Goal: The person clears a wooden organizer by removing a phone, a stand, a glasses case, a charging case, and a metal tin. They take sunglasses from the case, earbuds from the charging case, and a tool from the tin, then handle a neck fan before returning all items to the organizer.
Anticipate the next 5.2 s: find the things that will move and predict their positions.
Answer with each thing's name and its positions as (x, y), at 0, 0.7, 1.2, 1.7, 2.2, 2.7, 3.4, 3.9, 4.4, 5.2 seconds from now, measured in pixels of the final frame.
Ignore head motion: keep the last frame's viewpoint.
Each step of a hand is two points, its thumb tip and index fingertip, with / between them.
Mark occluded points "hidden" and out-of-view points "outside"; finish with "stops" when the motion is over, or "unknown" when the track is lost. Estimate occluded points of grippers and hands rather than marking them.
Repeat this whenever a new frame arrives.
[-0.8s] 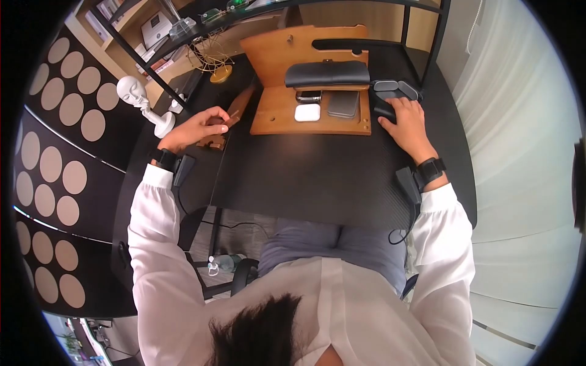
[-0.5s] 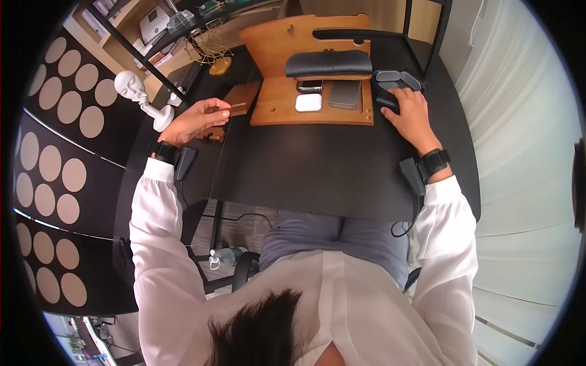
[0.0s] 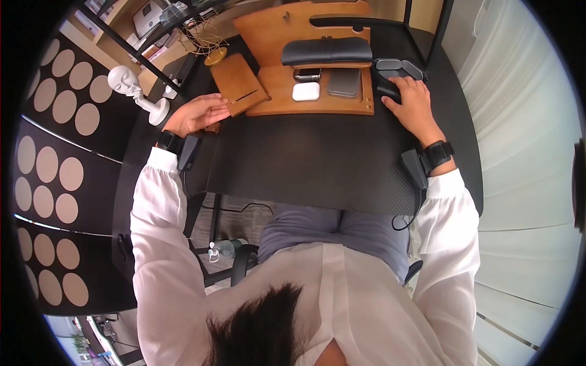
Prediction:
flat wooden phone stand panel: (238, 84) (258, 56) (260, 56) (265, 51) stops
small notched wooden ledge: (211, 127) (211, 127) (210, 126) (209, 126) (229, 115) (270, 87) (270, 85) (263, 85) stops
black smartphone: hidden hidden (211, 94) (211, 94) (211, 94) (211, 94) (211, 94) (211, 94) (200, 70) (256, 38)
left hand: (223, 99)/(227, 96) (248, 80)/(252, 71) (250, 80)/(253, 77) (195, 140)/(201, 125) (211, 124)/(213, 117) (251, 92)/(254, 87) (251, 87)/(254, 81) (220, 94)/(204, 88) (216, 73)/(193, 69) (279, 54)/(227, 33)

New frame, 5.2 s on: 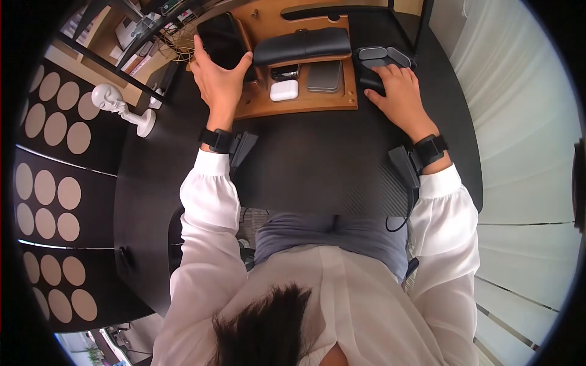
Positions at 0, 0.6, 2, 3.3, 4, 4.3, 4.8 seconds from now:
black smartphone: (223, 42) (236, 52) stops
black and gray headphones: (380, 64) (380, 64) (380, 64) (382, 66) (393, 50) outside (346, 12)
left hand: (251, 55)/(195, 40) (217, 47)/(213, 48) (175, 45)/(181, 37) (218, 70)/(230, 64) (221, 67)/(234, 68) stops
right hand: (370, 89)/(375, 68) (370, 91)/(375, 68) (369, 92)/(373, 70) (368, 90)/(373, 70) (382, 65)/(389, 55) (365, 4)/(359, 1) (365, 26)/(358, 23)

